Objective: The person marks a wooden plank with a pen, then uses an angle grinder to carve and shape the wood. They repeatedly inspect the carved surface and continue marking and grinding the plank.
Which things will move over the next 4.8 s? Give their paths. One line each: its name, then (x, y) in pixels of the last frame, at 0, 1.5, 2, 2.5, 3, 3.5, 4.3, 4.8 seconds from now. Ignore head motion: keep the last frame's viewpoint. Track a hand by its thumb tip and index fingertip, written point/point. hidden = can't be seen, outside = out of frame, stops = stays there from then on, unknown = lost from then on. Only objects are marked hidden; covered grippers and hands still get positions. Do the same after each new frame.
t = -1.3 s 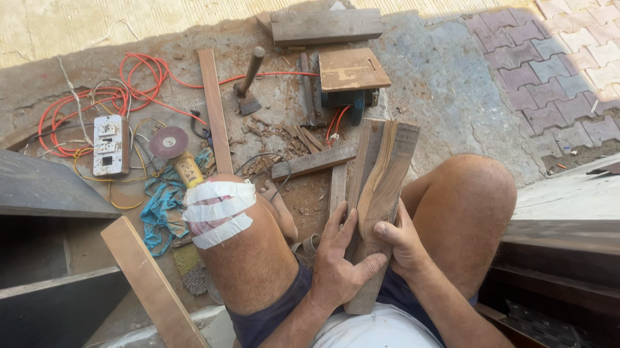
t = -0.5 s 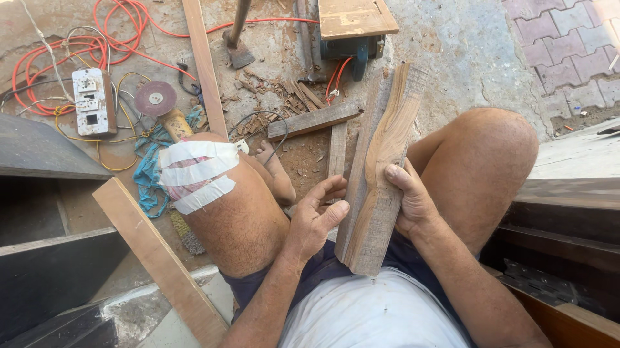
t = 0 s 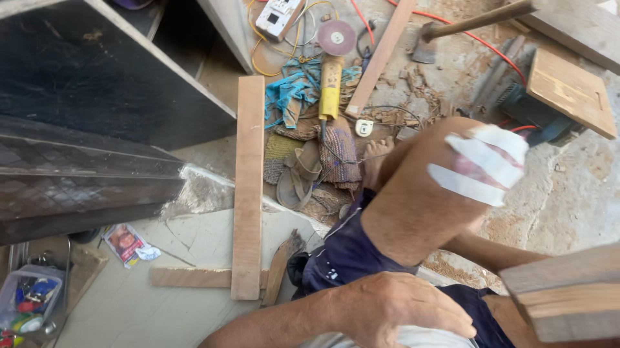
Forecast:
curved carved wooden piece: (576, 302) (553, 270) (529, 278) (550, 290) (557, 284) (548, 278) stops
rectangular gray wooden plank: (567, 269) (530, 242) (567, 283) (542, 251) (514, 271) (499, 272) (509, 272) (531, 235)
blue and white ballpoint pen: hidden (583, 223) outside outside outside outside (601, 249) (530, 282)
left hand: outside/(463, 328) outside outside outside outside outside outside (553, 279)/(573, 270)
right hand: (600, 253)/(585, 250) (565, 299)/(547, 234) (521, 303)/(539, 243) (563, 322)/(578, 246) (576, 305)/(552, 241) (560, 298)/(546, 239) (561, 300)/(548, 238) (556, 291)/(547, 241)

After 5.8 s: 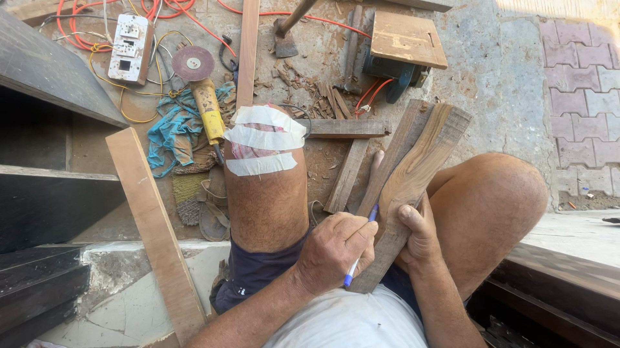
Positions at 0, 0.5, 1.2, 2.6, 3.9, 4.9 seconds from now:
curved carved wooden piece: (402, 196) (405, 194) (414, 195) (415, 196) (370, 194) (364, 206)
rectangular gray wooden plank: (379, 182) (382, 183) (390, 183) (401, 178) (395, 190) (385, 189)
blue and white ballpoint pen: (361, 246) (360, 248) (343, 275) (342, 211) (346, 201) (389, 212)
left hand: (370, 237)/(374, 222) (371, 242)/(374, 229) (352, 270)/(356, 258) (369, 239)/(351, 194) (371, 215)/(366, 184) (402, 218)/(402, 210)
right hand: (403, 210)/(398, 178) (406, 208)/(401, 176) (411, 208)/(405, 180) (414, 203)/(416, 177) (375, 231)/(404, 176) (376, 246)/(398, 179)

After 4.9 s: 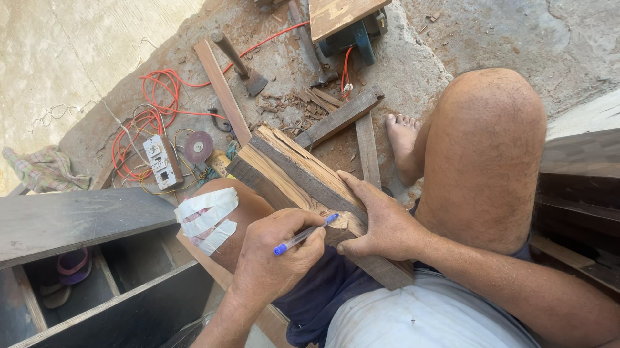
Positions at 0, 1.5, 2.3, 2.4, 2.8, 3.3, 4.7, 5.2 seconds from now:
curved carved wooden piece: (315, 220) (321, 227) (329, 230) (329, 231) (323, 225) (324, 228) (322, 228) (322, 185)
rectangular gray wooden plank: (329, 191) (331, 194) (333, 195) (332, 195) (332, 195) (333, 200) (330, 201) (342, 174)
blue and white ballpoint pen: (305, 234) (321, 214) (316, 208) (313, 208) (292, 195) (270, 178) (223, 152) (249, 212)
left hand: (320, 232)/(322, 221) (332, 215)/(330, 215) (328, 210)/(322, 210) (327, 209)/(320, 209) (305, 198)/(298, 196) (286, 183)/(279, 179) (242, 154)/(236, 152) (278, 217)/(258, 186)
right hand: (344, 251)/(343, 170) (344, 254)/(340, 171) (346, 256)/(340, 173) (346, 255)/(339, 173) (346, 256)/(340, 175) (346, 257)/(339, 177) (343, 259)/(338, 181) (335, 218)/(341, 154)

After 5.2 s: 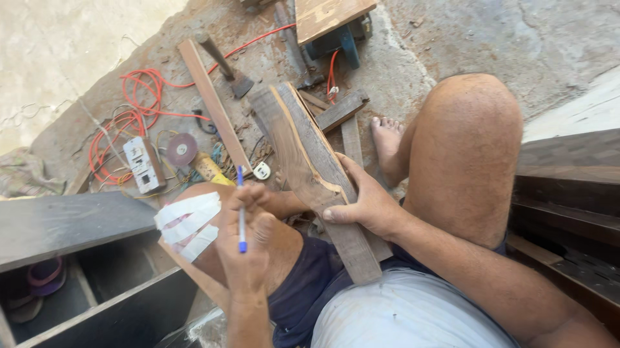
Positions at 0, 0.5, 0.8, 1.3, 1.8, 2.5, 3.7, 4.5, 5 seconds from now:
curved carved wooden piece: (315, 184) (327, 169) (342, 165) (337, 153) (339, 143) (334, 149) (339, 156) (347, 152) (356, 144)
rectangular gray wooden plank: (334, 172) (349, 163) (326, 155) (356, 156) (360, 147) (354, 151) (358, 157) (365, 150) (340, 146)
blue and white ballpoint pen: (241, 210) (314, 216) (306, 208) (267, 179) (301, 243) (310, 249) (298, 256) (314, 255) (256, 291)
left hand: (270, 214)/(250, 184) (335, 226)/(327, 188) (329, 234)/(317, 190) (294, 192)/(272, 161) (323, 248)/(307, 227) (317, 238)/(314, 230) (304, 246)/(301, 239) (318, 248)/(315, 240) (265, 279)/(259, 275)
right hand: (327, 216)/(333, 152) (327, 196)/(345, 149) (336, 183)/(346, 153) (330, 154)/(334, 144) (325, 164)/(359, 136) (319, 178)/(352, 138) (335, 159)/(348, 145) (341, 156)/(358, 140) (352, 150)/(348, 141)

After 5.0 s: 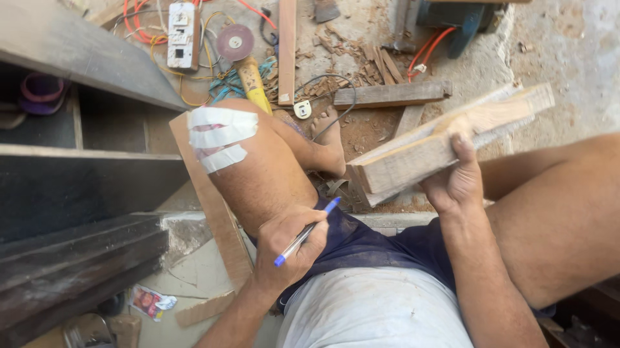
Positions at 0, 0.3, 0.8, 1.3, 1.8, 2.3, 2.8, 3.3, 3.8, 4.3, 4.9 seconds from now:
curved carved wooden piece: (453, 135) (449, 142) (438, 148) (435, 141) (333, 103) (216, 194) hidden hidden hidden hidden hidden
rectangular gray wooden plank: (434, 129) (420, 136) (411, 138) (412, 134) (416, 156) (411, 170) (406, 179) (407, 187) (398, 185) (394, 187) (376, 177)
blue and white ballpoint pen: (307, 232) (310, 221) (304, 196) (364, 196) (282, 211) (205, 226) (207, 217) (210, 208) (299, 146) (359, 169) (338, 166)
left hand: (322, 225)/(317, 218) (324, 215)/(326, 211) (319, 195)/(327, 175) (381, 219)/(373, 173) (308, 231)/(294, 176) (223, 221)/(208, 207) (263, 236)/(253, 230) (208, 200)/(208, 189) (314, 151)/(322, 127) (381, 162)/(382, 146) (358, 159)/(361, 144)
right hand: (457, 139)/(438, 127) (461, 142)/(434, 119) (449, 144)/(424, 121) (421, 168)/(430, 138) (450, 151)/(415, 143) (443, 162)/(414, 154) (438, 167)/(413, 161) (438, 172)/(414, 163) (427, 175)/(408, 164) (418, 176)/(403, 159) (422, 170)/(394, 167)

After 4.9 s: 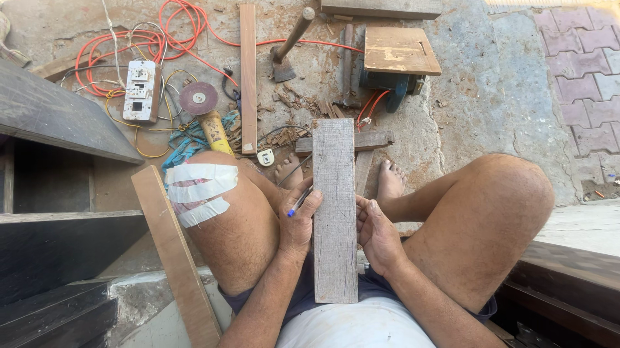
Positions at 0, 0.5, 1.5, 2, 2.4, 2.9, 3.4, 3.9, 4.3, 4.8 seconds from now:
rectangular gray wooden plank: (335, 210) (335, 210) (343, 199) (342, 201) (343, 202) (342, 198) (344, 198) (349, 196) (363, 192) (363, 186)
blue and white ballpoint pen: (300, 201) (300, 201) (303, 198) (307, 196) (309, 195) (307, 191) (309, 190) (312, 189) (188, 237) (205, 227)
left hand: (319, 194)/(319, 180) (319, 196)/(320, 180) (319, 186)/(326, 176) (327, 188)/(328, 175) (330, 188)/(330, 172) (328, 184)/(326, 165) (330, 184)/(330, 166) (327, 183)/(327, 169) (196, 255)/(193, 217) (229, 225)/(225, 217)
right hand: (373, 201)/(349, 199) (369, 202)/(347, 200) (368, 206)/(349, 196) (377, 202)/(349, 194) (373, 202)/(349, 197) (349, 250)/(344, 215) (349, 249)/(344, 215) (356, 244)/(346, 214) (365, 238)/(357, 211) (364, 233)/(360, 204)

